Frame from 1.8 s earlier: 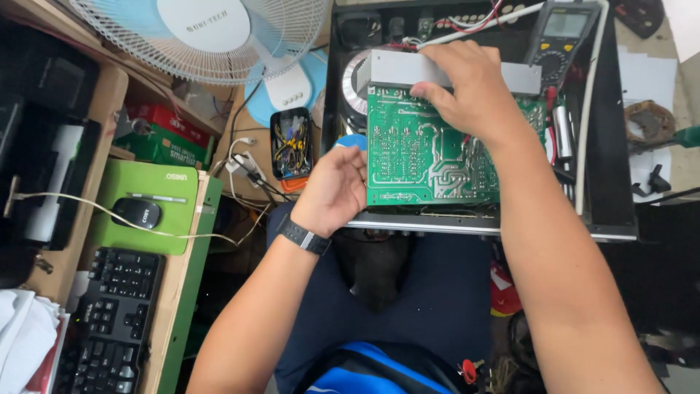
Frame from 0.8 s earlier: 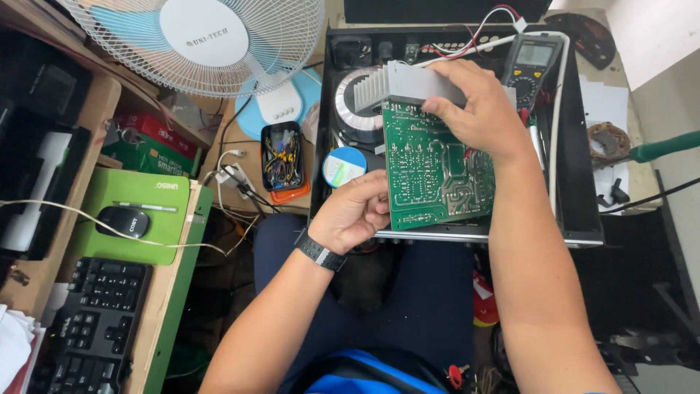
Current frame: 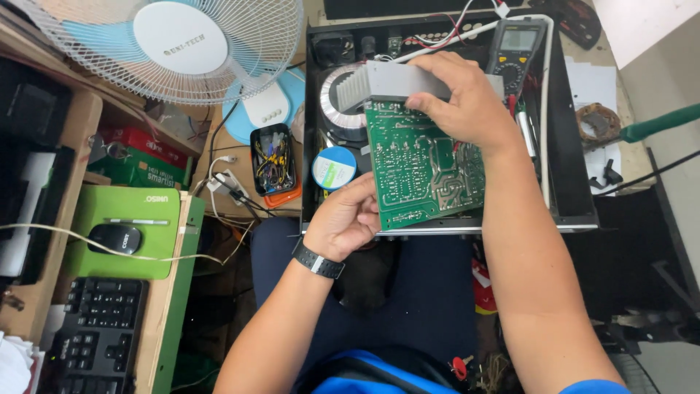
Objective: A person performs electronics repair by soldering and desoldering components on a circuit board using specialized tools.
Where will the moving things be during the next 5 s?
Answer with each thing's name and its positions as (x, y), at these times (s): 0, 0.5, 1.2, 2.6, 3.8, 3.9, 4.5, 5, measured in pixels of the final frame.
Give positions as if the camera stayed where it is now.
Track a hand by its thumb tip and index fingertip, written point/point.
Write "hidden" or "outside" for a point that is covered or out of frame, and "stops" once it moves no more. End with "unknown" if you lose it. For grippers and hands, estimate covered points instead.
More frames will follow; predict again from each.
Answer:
left hand: (387, 180)/(388, 176) (383, 180)/(392, 168) (379, 183)/(381, 174) (381, 185)/(390, 174) (380, 184)/(389, 168) (381, 183)/(390, 169) (393, 187)/(398, 187) (392, 184)/(397, 174)

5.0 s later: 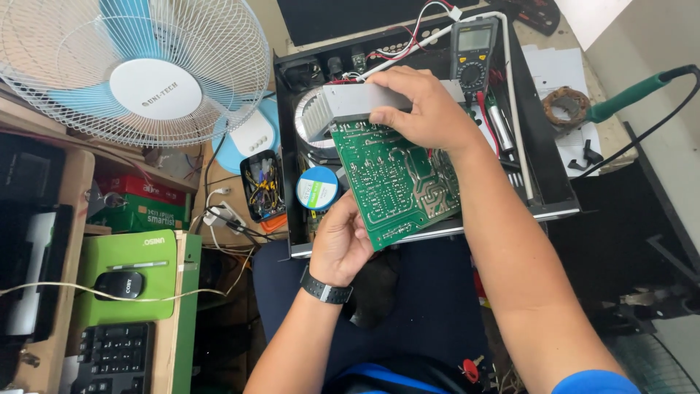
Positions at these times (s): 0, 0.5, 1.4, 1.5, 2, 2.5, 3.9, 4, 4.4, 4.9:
green circuit board with aluminum heatsink: (401, 164) (408, 155) (388, 154) stops
tiny electronic component: hidden (347, 192) (295, 205) (298, 203) (307, 193) (344, 188) (419, 207) (419, 209) (415, 208) (410, 198)
left hand: (368, 196)/(372, 185) (344, 196)/(341, 193) (292, 206)/(288, 210) (293, 203)/(290, 210) (305, 197)/(307, 195) (341, 191)/(340, 185) (416, 206)/(416, 209) (415, 208)/(415, 210) (412, 209)/(413, 213) (404, 201)/(407, 202)
right hand: (369, 115)/(363, 85) (376, 104)/(372, 74) (350, 122)/(348, 100) (343, 126)/(344, 106) (342, 130)/(342, 104) (351, 175)/(346, 165) (510, 133)/(508, 128) (510, 127)/(508, 129) (512, 115)/(504, 116) (505, 116)/(494, 124)

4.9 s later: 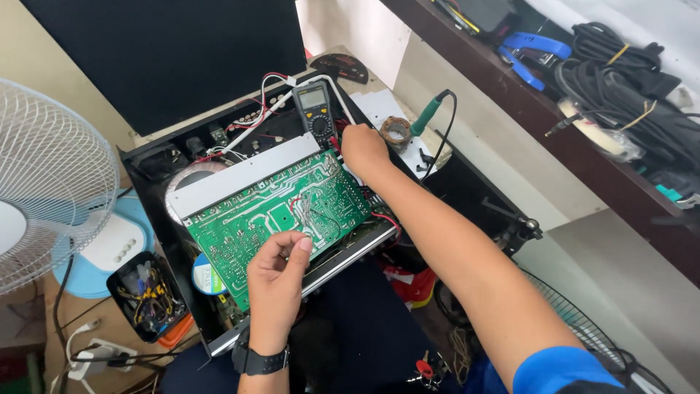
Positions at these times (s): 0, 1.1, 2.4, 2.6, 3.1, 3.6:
tiny electronic component: (310, 238) (280, 259) stops
left hand: (306, 243)/(309, 242) (273, 262)/(273, 257) (277, 263)/(280, 259) (276, 263)/(280, 259) (278, 264)/(283, 260) (275, 268)/(280, 269)
right hand: (358, 147)/(352, 155) (298, 242)/(291, 238) (291, 254)/(286, 250) (291, 255)/(286, 250) (289, 255)/(285, 253) (286, 254)/(283, 256)

